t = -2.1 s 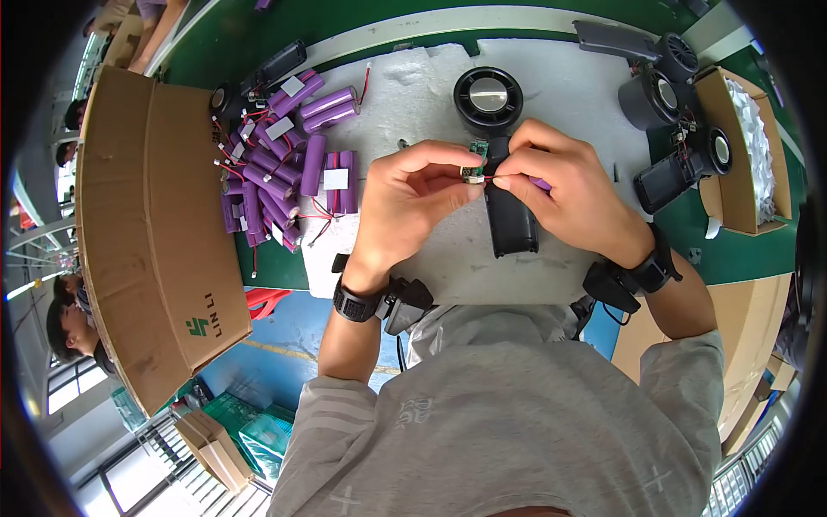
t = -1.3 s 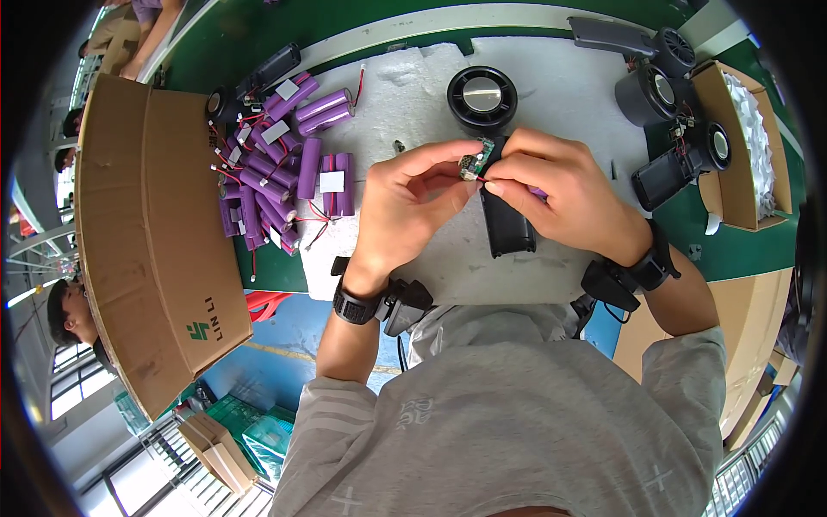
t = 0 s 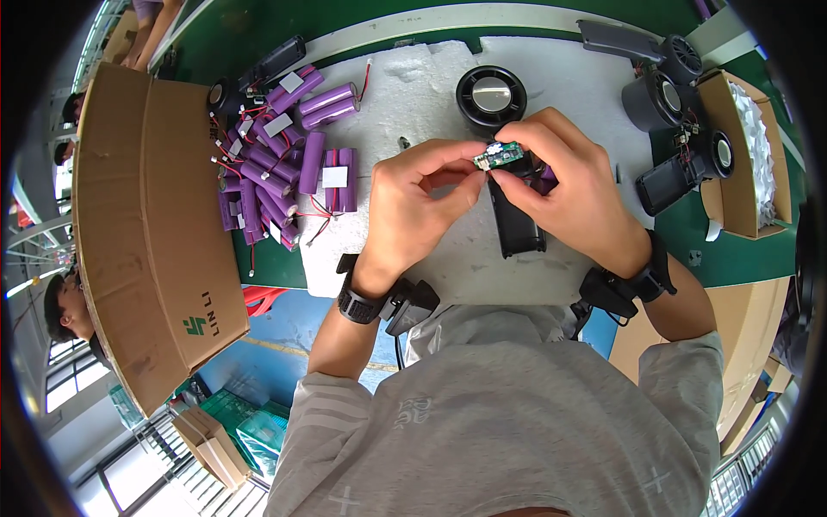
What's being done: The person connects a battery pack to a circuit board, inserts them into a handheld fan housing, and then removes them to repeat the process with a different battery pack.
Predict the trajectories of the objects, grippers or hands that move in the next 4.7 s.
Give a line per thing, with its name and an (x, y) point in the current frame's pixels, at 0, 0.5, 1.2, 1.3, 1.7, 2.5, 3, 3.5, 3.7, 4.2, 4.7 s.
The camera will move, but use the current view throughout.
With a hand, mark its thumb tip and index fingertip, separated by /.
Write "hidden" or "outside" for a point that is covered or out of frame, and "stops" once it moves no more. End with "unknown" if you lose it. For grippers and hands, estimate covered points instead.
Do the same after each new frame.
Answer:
left hand: (477, 179)/(482, 145) (471, 181)/(480, 149) (468, 183)/(482, 157) (465, 182)/(478, 155) (466, 183)/(479, 156) (484, 185)/(482, 149) (490, 195)/(488, 147) (492, 198)/(493, 150) (492, 192)/(489, 152) (495, 187)/(487, 153) (494, 185)/(485, 153)
right hand: (508, 171)/(503, 134) (507, 170)/(496, 136) (503, 170)/(495, 137) (504, 170)/(492, 136) (504, 173)/(491, 137) (499, 166)/(498, 135) (513, 167)/(512, 137) (521, 178)/(515, 158) (520, 173)/(514, 153) stops

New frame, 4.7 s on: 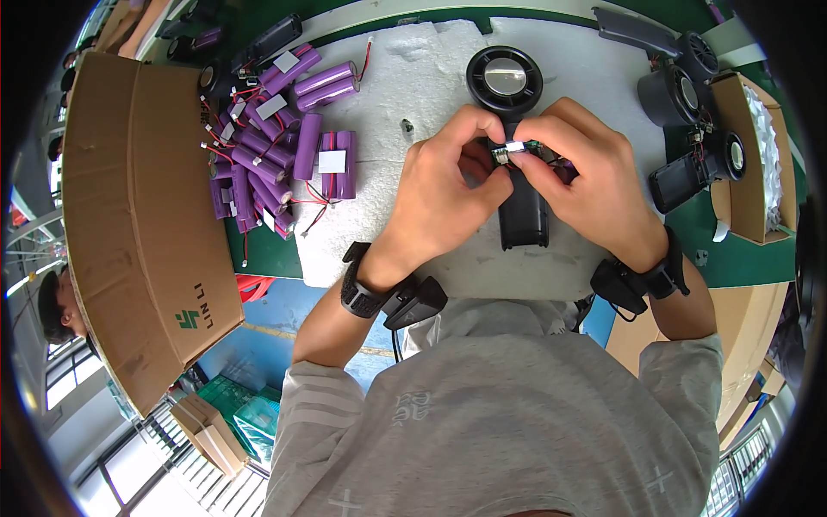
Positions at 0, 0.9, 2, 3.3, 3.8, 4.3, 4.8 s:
black handheld fan housing: (512, 132) (512, 132) (518, 138) (512, 147) stops
small green circuit board: (513, 151) (513, 154) (528, 161) (518, 164) stops
purple battery pack: (566, 169) (569, 167) (577, 206) (563, 190) (562, 191) (561, 190) (573, 191)
white adhesive backing paper: hidden hidden hidden (576, 182) (575, 185) (573, 182) (717, 150)
left hand: (502, 172)/(494, 139) (499, 177)/(499, 141) (507, 162)/(525, 145) (494, 181)/(514, 152) (492, 181)/(511, 152) stops
right hand: (524, 155)/(524, 136) (527, 155)/(528, 140) (563, 233)/(540, 134) (582, 212)/(587, 207) (583, 212)/(592, 212) (582, 208)/(589, 203) (731, 176)/(725, 164)

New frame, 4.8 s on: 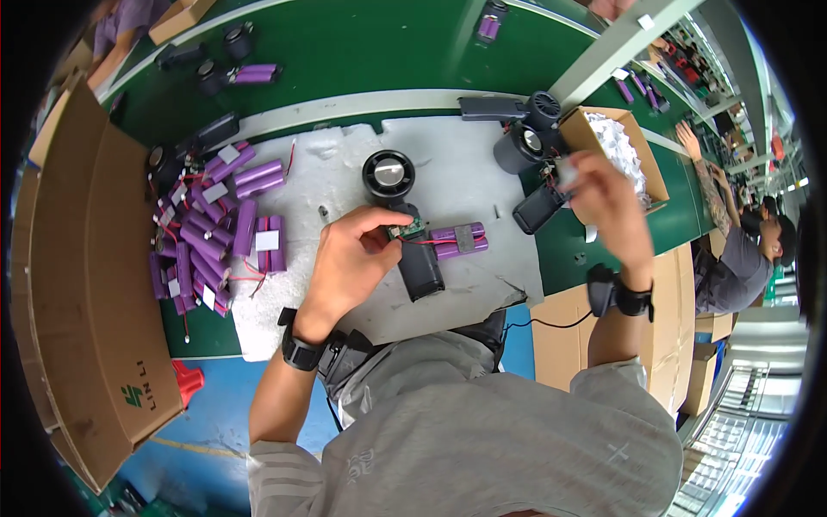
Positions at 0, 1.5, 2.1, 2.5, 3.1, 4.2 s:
purple battery pack: (459, 240) (465, 270) (428, 269) (428, 267) stops
left hand: (393, 246)/(402, 219) (417, 241)/(419, 215) (403, 236)/(418, 215) (396, 238)/(418, 215) (404, 240)/(419, 220) (414, 246)/(419, 224)
right hand: (582, 184)/(575, 179) (484, 309)/(443, 222) (443, 298)/(421, 243) (448, 296)/(426, 255) (444, 297)/(449, 276) (447, 304)/(465, 275)

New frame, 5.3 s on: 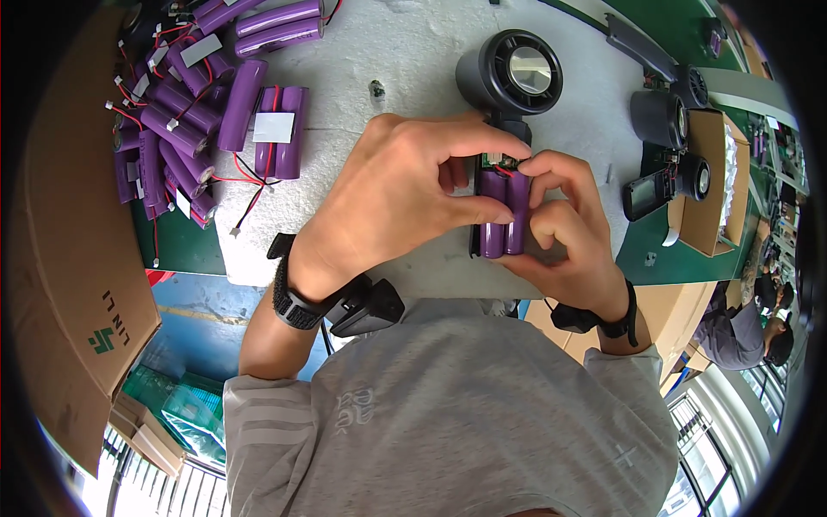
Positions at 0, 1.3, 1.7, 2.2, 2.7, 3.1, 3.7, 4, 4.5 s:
black handheld fan housing: (509, 132) (503, 147) (493, 149) hidden hidden hidden hidden hidden hidden
purple battery pack: (504, 215) (494, 266) (485, 262) hidden hidden hidden hidden hidden hidden
black handheld fan housing: hidden hidden hidden hidden hidden hidden (513, 154) (479, 192) (531, 179)
purple battery pack: (279, 132) (279, 132) (279, 132) (279, 132) (279, 132) (279, 132) (279, 132) (279, 132) (299, 134)
left hand: (495, 211)/(514, 157) (493, 210)/(519, 149) (496, 202)/(520, 143) (473, 128)/(470, 68) (483, 135)/(492, 105) (476, 123)/(489, 105) (498, 115)/(478, 83) (506, 160)/(502, 129) (493, 126)/(502, 79)
right hand: (500, 249)/(537, 235) (507, 215)/(507, 185) (503, 250)/(502, 181) outside unknown

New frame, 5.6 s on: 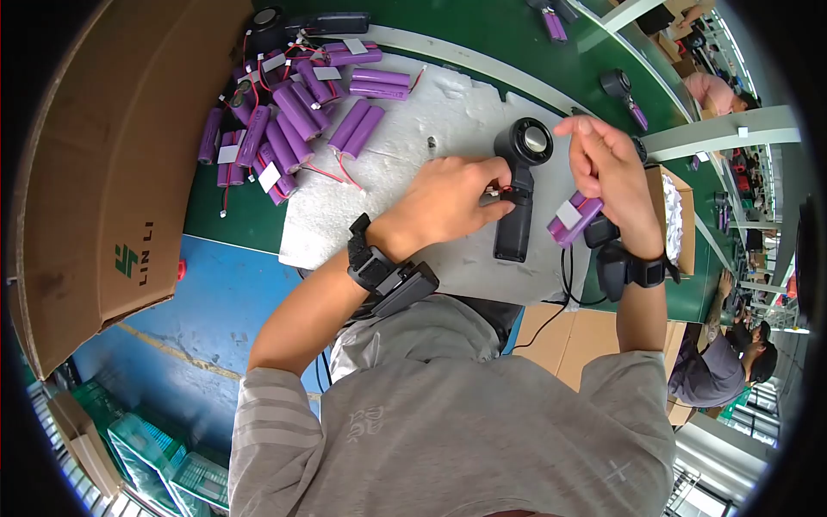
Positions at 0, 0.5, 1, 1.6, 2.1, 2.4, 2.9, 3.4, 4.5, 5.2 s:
purple battery pack: (575, 217) (561, 202) (561, 202) (548, 193) (538, 210) (529, 213) (531, 211) (529, 217) (536, 212) (529, 218)
left hand: (506, 203)/(502, 186) (495, 199)/(498, 188) (487, 198)/(484, 187) (489, 193)/(487, 183) (487, 202)/(495, 191) (489, 206)/(492, 190) (489, 210)/(485, 189) (489, 211)/(490, 192) (485, 204)/(497, 195) (504, 203)/(497, 198)
right hand: (578, 124)/(554, 134) (584, 172)/(594, 153) (586, 205)/(593, 195) (544, 164)/(544, 161) (506, 203)/(514, 187) (498, 210)/(504, 191) (498, 211)/(503, 197) (499, 217)/(502, 203) (506, 209)/(509, 197) (502, 206)/(512, 205)

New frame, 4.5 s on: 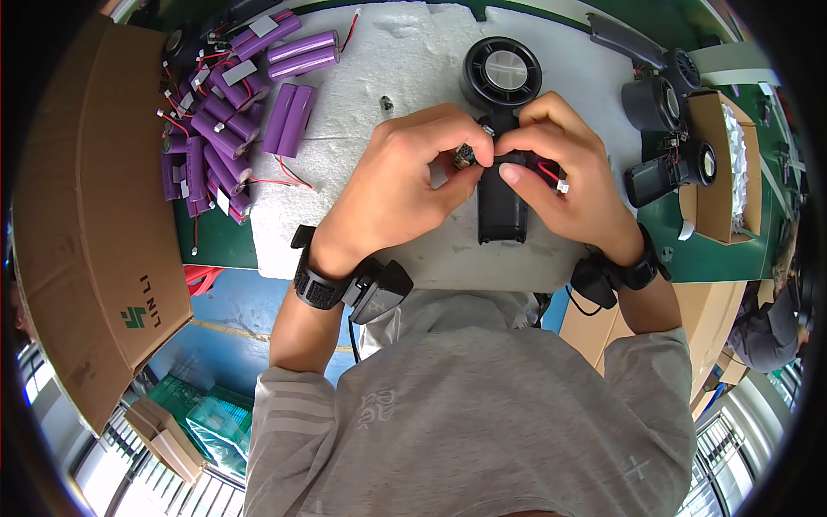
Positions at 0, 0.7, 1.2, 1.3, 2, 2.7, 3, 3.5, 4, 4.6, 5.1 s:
purple battery pack: (545, 171) (536, 179) (529, 186) (529, 186) (526, 189) (526, 191) (527, 193) (529, 197) (540, 176) (523, 196) (522, 198)
small green circuit board: (468, 153) (471, 150) (459, 137) (464, 143) (465, 139) (475, 129) (485, 130) (498, 136) (508, 133) (492, 141) (483, 152)
left hand: (473, 168)/(484, 154) (495, 166)/(485, 158) (478, 160)/(487, 139) (477, 168)/(488, 139) (469, 169)/(484, 124) (466, 158)/(474, 117) (465, 159)/(481, 114) (464, 157)/(484, 119) (463, 150)/(483, 128) (470, 165)/(483, 134) (469, 176)/(482, 128)
right hand: (504, 169)/(506, 152) (499, 165)/(514, 160) (504, 157)/(506, 151) (504, 157)/(505, 151) (499, 162)/(503, 156) (500, 163)/(505, 158) (501, 163)/(503, 155) (500, 155)/(501, 111) (505, 150)/(500, 113) (491, 154)/(496, 125) (494, 158)/(497, 141)

